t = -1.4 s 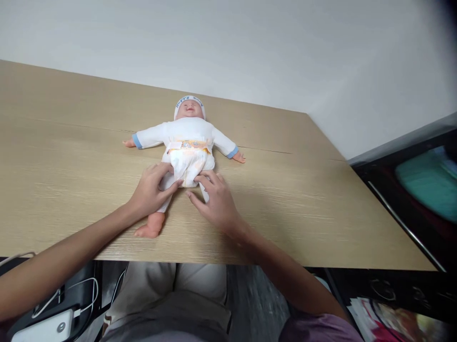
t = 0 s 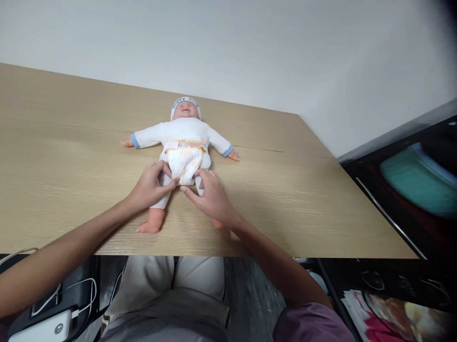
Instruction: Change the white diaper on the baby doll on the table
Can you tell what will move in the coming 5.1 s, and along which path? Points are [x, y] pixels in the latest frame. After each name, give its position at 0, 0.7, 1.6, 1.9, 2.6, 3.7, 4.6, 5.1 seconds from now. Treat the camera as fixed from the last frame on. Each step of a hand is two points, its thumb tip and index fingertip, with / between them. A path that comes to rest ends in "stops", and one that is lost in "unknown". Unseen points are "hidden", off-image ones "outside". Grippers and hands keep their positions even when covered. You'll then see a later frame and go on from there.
baby doll in white outfit: [185, 143] [185, 143] [185, 143] [185, 143] [185, 143] [184, 145] outside outside
white diaper with orange print: [185, 161] [184, 162] [183, 164] [183, 164] [182, 164] [183, 165] outside outside
right hand: [184, 187]/[191, 181] [185, 185]/[191, 179] [193, 177]/[204, 174] [193, 176]/[196, 178] [190, 173]/[197, 176] [211, 147]/[215, 138] [214, 314]/[197, 285] [217, 306]/[209, 297]

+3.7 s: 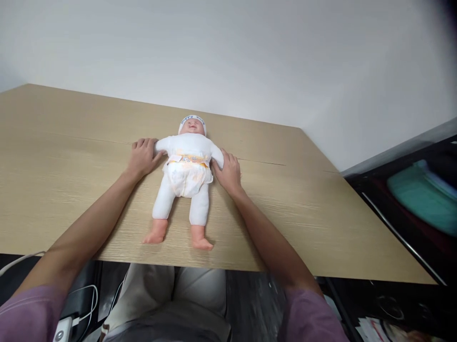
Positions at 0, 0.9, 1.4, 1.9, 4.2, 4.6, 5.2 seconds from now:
baby doll in white outfit: [189, 158] outside outside outside outside outside outside
white diaper with orange print: [188, 176] outside outside outside hidden hidden hidden
right hand: [214, 159]/[218, 151] [214, 328]/[197, 297] [217, 321]/[210, 312] [224, 296]/[222, 291] unknown

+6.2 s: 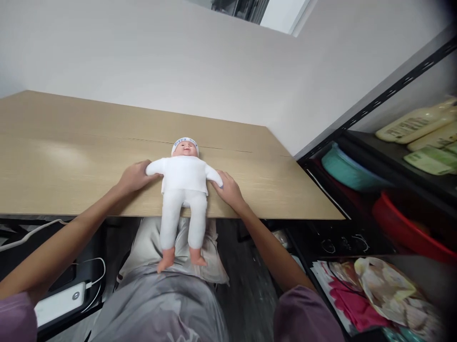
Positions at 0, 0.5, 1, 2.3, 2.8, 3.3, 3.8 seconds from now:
baby doll in white outfit: [184, 185] [182, 156] [183, 142] [181, 138] stops
white diaper with orange print: hidden hidden hidden [198, 247] [206, 262] [178, 244] [177, 228]
left hand: [162, 174]/[151, 171] [163, 148]/[154, 144] [165, 137]/[155, 133] [193, 256]/[190, 258] [198, 256]/[203, 256] unknown
right hand: [212, 180]/[212, 173] [204, 154]/[207, 151] [200, 140]/[206, 138] [214, 246]/[217, 239] [210, 273]/[215, 253] [187, 254]/[195, 236] [183, 232]/[187, 211]

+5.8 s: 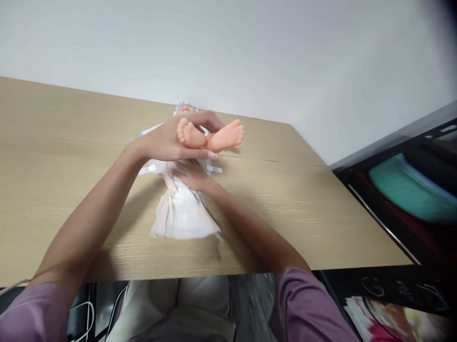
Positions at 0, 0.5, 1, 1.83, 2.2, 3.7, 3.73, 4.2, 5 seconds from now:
baby doll in white outfit: [187, 135] [188, 134] [190, 147] [188, 149] [189, 157] stops
white diaper with orange print: [184, 204] [185, 201] [186, 197] [186, 197] [186, 192] [195, 172] [196, 175] [193, 172] [192, 172]
left hand: [216, 162]/[224, 138] [216, 170]/[224, 149] [182, 199]/[187, 187] [154, 198]/[176, 196] [174, 223]/[178, 197] [193, 146]/[194, 141] [200, 150]/[200, 146] [215, 171]/[214, 154] [215, 173]/[213, 157]

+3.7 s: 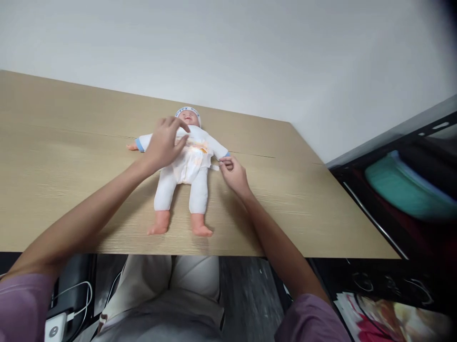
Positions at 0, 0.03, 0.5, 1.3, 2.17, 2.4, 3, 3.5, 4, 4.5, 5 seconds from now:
white diaper with orange print: [190, 162] [190, 165] [189, 163] [187, 162] [184, 161] [186, 163] [184, 161] [178, 163] stops
left hand: [187, 137]/[189, 133] [193, 141]/[194, 137] [209, 162]/[209, 146] [208, 164]/[208, 149] [205, 167]/[209, 137] [203, 155]/[206, 133] [165, 136]/[160, 145] [165, 154]/[160, 157] [155, 149]/[157, 155] [155, 162]/[146, 159] [157, 144]/[149, 150]
right hand: [219, 161]/[221, 161] [218, 162]/[221, 162] [212, 167]/[219, 169] [217, 161]/[222, 170] [203, 154]/[200, 149] [204, 164]/[196, 148] [204, 164]/[197, 150] [174, 143]/[170, 141] [168, 143]/[165, 142] [169, 147]/[165, 141] [167, 151]/[165, 140]

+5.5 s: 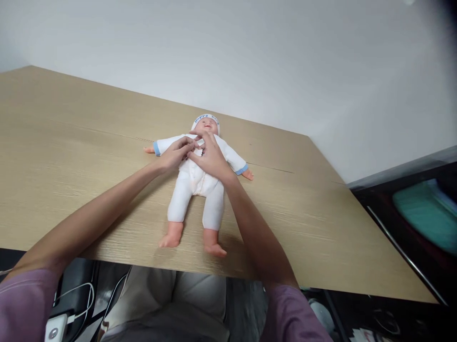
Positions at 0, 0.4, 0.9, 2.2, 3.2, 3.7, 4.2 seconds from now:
left hand: [195, 145]/[195, 149] [195, 150]/[191, 146] [200, 174]/[195, 181] [196, 190]/[190, 189] [197, 186]/[189, 182] [195, 176]/[190, 180] [191, 178]/[186, 178]
right hand: [192, 152]/[189, 133] [202, 149]/[192, 137] [212, 177]/[209, 177] [198, 201]/[201, 192] [201, 189]/[207, 194] [208, 184]/[213, 192] [211, 193]/[210, 189]

